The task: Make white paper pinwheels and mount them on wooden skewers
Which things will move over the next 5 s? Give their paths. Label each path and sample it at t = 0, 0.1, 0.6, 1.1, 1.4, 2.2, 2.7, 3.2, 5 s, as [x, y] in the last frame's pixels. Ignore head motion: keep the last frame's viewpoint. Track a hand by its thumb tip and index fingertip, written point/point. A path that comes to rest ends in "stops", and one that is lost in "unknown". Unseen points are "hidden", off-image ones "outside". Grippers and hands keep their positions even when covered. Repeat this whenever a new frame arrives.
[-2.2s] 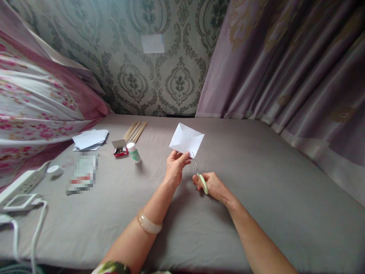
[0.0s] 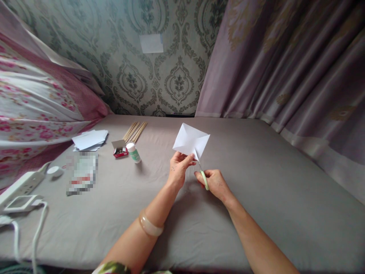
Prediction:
white paper square: [191, 142] [191, 141] [191, 141] [191, 142] [192, 142] [199, 167] stops
green-handled scissors: [202, 170] [202, 170] [202, 170] [202, 170] [202, 170] [218, 163] [200, 166] [216, 159] [262, 173]
left hand: [195, 155]/[191, 152] [195, 155]/[191, 152] [195, 155]/[191, 152] [195, 155]/[192, 152] [195, 156]/[192, 153] [200, 162]/[193, 156] [201, 158]/[197, 166] [203, 164]/[200, 161] unknown
right hand: [194, 174]/[202, 185] [194, 174]/[202, 185] [195, 174]/[202, 185] [195, 173]/[202, 185] [195, 173]/[202, 185] [210, 168]/[215, 173] [201, 174]/[197, 171] [216, 164]/[216, 161] [203, 169]/[204, 163]

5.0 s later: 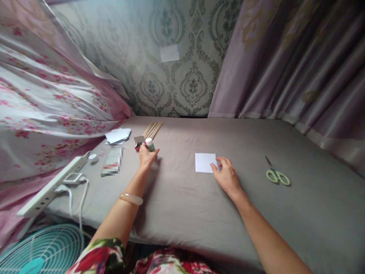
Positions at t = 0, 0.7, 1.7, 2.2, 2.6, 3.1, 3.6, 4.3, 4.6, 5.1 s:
green and white glue stick: hidden [193, 145] [221, 145] [210, 150] [208, 153] stops
right hand: [213, 164]/[214, 159] [214, 162]/[215, 153] [223, 146]/[225, 143] [210, 149]/[209, 143] [208, 154]/[205, 148] stops

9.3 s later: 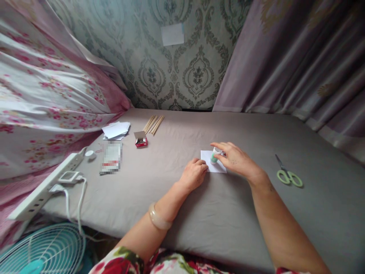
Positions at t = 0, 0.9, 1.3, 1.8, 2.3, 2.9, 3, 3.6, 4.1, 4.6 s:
green and white glue stick: [216, 156] [210, 156] [208, 156] [169, 144] [126, 145] [152, 135] stops
left hand: [206, 170]/[209, 173] [213, 167]/[212, 163] [213, 163]/[210, 157] [177, 149]/[174, 149] [138, 146]/[134, 147] [158, 139]/[155, 139] unknown

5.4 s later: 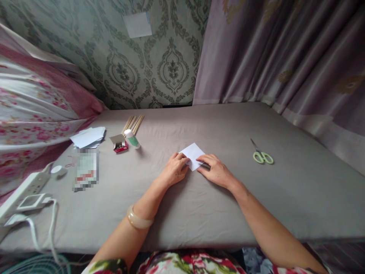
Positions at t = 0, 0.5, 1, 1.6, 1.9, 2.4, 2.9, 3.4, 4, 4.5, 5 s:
left hand: [186, 167]/[192, 163] [193, 171]/[193, 164] [193, 170]/[194, 166] [192, 166]/[194, 167] [192, 167]/[191, 170] [190, 166]/[193, 166] [192, 162]/[193, 163] stops

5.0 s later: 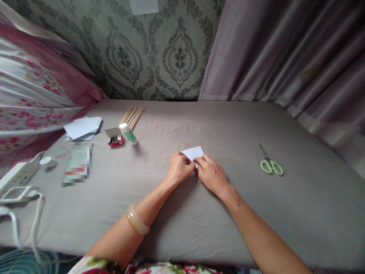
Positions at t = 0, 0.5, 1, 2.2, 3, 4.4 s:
left hand: [191, 163]/[191, 166] [187, 165]/[187, 165] [189, 173]/[188, 169] [184, 167]/[188, 164] [189, 160]/[188, 162] [187, 155]/[193, 160]
right hand: [200, 164]/[193, 162] [200, 161]/[193, 162] [201, 162]/[193, 161] [193, 166]/[192, 169] [194, 163]/[194, 167] [207, 154]/[206, 160]

